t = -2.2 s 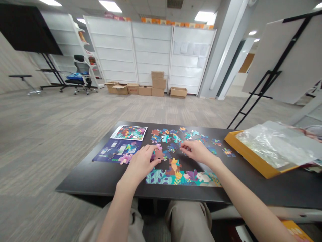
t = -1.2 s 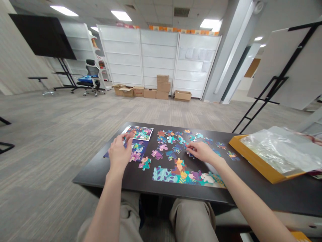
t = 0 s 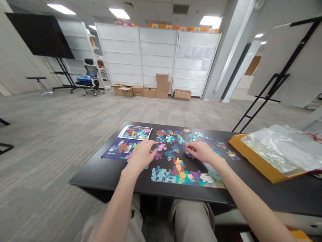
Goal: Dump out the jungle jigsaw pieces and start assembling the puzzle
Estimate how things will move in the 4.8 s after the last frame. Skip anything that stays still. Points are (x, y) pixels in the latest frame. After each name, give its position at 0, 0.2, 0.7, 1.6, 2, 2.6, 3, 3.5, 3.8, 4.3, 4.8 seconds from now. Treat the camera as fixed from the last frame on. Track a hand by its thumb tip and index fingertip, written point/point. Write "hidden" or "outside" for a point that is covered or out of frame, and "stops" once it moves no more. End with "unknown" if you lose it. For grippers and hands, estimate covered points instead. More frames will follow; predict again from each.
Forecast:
brown jigsaw piece with a teal tip: (160, 133) (160, 133) (162, 132) (164, 146) (178, 149) (185, 154) (184, 145) (183, 150) (184, 152) (184, 152) (185, 149)
left hand: (156, 148)/(157, 145) (158, 139)/(158, 135) (163, 133)/(159, 130) (166, 150)/(166, 139) (178, 155)/(183, 142) (180, 152)/(183, 146) (180, 145)/(180, 140) (179, 150)/(180, 148) (177, 152)/(179, 149) (177, 152)/(179, 151) (176, 151)/(174, 151)
right hand: (187, 149)/(186, 150) (186, 149)/(186, 151) (186, 149)/(187, 151) (189, 144)/(190, 147) (183, 150)/(183, 151) (185, 146)/(185, 146) (188, 142)/(187, 144) (186, 144)/(187, 146) (185, 145)/(186, 147) (185, 145)/(186, 147) (185, 146)/(184, 144)

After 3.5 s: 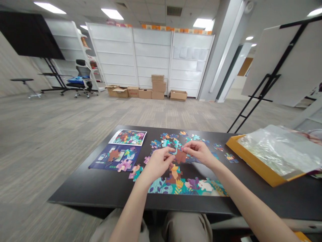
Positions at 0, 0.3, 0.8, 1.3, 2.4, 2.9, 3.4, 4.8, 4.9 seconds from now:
brown jigsaw piece with a teal tip: (180, 156) (181, 158) (181, 158) (182, 155) (141, 151) (142, 152) hidden (142, 152) (142, 152)
left hand: (175, 156)/(177, 153) (173, 158)/(176, 155) (173, 159)/(175, 157) (172, 157)/(170, 157) (135, 152)/(138, 148) (138, 153)/(140, 150) (154, 162)/(153, 157) (163, 161)/(164, 157) (163, 161)/(164, 157)
right hand: (183, 149)/(183, 151) (182, 151)/(183, 152) (182, 150)/(183, 152) (181, 151)/(181, 149) (181, 151)/(181, 151) (183, 149)/(183, 150) (198, 136)/(197, 138) (194, 151)/(192, 150) (195, 151)/(193, 151)

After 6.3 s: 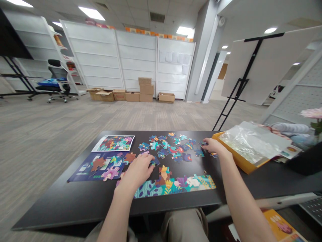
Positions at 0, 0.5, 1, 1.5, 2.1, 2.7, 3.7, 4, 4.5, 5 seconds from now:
navy jigsaw piece with an orange-red patch: (204, 145) (192, 143) (185, 147) (187, 147) (185, 148) (185, 149) hidden hidden (183, 149) (184, 154)
navy jigsaw piece with a small red spot: (187, 157) (187, 157) (187, 157) (187, 157) (187, 157) (187, 158) (185, 152) (180, 161) (174, 161) (180, 169)
left hand: (152, 165)/(154, 160) (151, 166)/(154, 161) (152, 166)/(155, 161) (156, 167)/(159, 166) (154, 168)/(159, 166) (155, 168)/(158, 165) (160, 164)/(161, 160) (175, 170)/(173, 157) (176, 164)/(173, 156) (182, 173)/(180, 164)
right hand: (203, 147)/(202, 142) (195, 143)/(194, 141) (189, 147)/(188, 147) (189, 147)/(185, 142) (188, 147)/(183, 144) (187, 153)/(187, 152) (183, 153)/(188, 154) (177, 160)/(178, 158) (184, 146)/(182, 147) (189, 158)/(189, 154)

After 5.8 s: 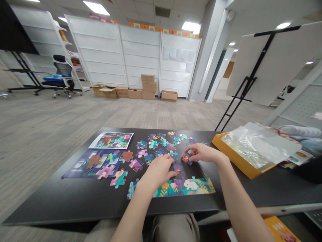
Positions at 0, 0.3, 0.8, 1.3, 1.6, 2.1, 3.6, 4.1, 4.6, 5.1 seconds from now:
navy jigsaw piece with an orange-red patch: (187, 159) (188, 160) (190, 161) (191, 166) (190, 167) (189, 168) (189, 166) (190, 164) (189, 159) (189, 158)
navy jigsaw piece with a small red spot: (177, 168) (180, 168) (182, 162) (184, 159) (184, 159) (184, 160) (186, 158) (186, 156) (186, 151) (186, 151)
left hand: (176, 173)/(174, 164) (179, 172)/(178, 170) (182, 170)/(182, 167) (184, 172)/(185, 167) (184, 172)/(185, 166) (184, 172)/(185, 167) (162, 164)/(164, 161) (136, 164)/(139, 163) (132, 163)/(134, 162) (136, 166)/(138, 162)
right hand: (188, 161)/(185, 156) (187, 158)/(186, 157) (191, 160)/(192, 156) (191, 167)/(192, 161) (190, 169)/(191, 162) (190, 169)/(193, 162) (189, 168)/(184, 154) (188, 165)/(187, 152) (185, 158)/(185, 150) (185, 159)/(184, 150)

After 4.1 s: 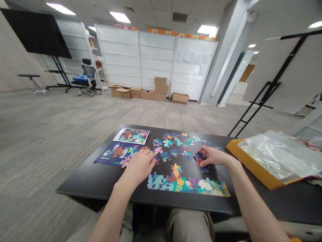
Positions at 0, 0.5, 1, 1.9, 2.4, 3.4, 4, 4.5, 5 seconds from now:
purple and pink jigsaw piece: (155, 161) (153, 160) (154, 160) (154, 163) (154, 162) (156, 162) (145, 151) (108, 159) (108, 176)
left hand: (154, 159)/(156, 158) (150, 157)/(151, 156) (153, 161)/(154, 157) (157, 165)/(155, 160) (157, 167)/(155, 158) (158, 166)/(158, 159) (143, 149)/(146, 148) (108, 157)/(110, 154) (109, 169)/(110, 168)
right hand: (201, 166)/(200, 154) (199, 160)/(198, 152) (198, 160)/(197, 151) (201, 165)/(197, 151) (199, 163)/(197, 150) (230, 129)/(229, 133) (224, 138)/(222, 140) (208, 142)/(209, 144) (206, 144)/(207, 146)

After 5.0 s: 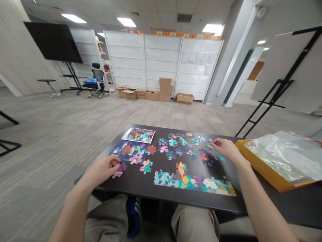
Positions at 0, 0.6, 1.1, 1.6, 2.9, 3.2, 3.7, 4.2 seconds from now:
purple and pink jigsaw piece: (119, 171) hidden hidden hidden (113, 175) stops
green and dark purple jigsaw piece: (139, 150) (139, 150) (139, 150) (139, 150) (143, 147) (154, 147) (197, 159) (223, 173)
left hand: (119, 165)/(119, 164) (141, 159)/(140, 156) (137, 157)/(135, 155) (134, 158)/(136, 154) (142, 151)/(143, 144) (155, 145)/(152, 143) (198, 159)/(191, 158) (217, 195)/(215, 184)
right hand: (211, 143)/(212, 146) (209, 145)/(210, 147) (209, 145)/(210, 147) (208, 145)/(209, 147) (206, 146)/(207, 149) (205, 146)/(205, 148) (200, 159)/(195, 152) (222, 170)/(222, 168)

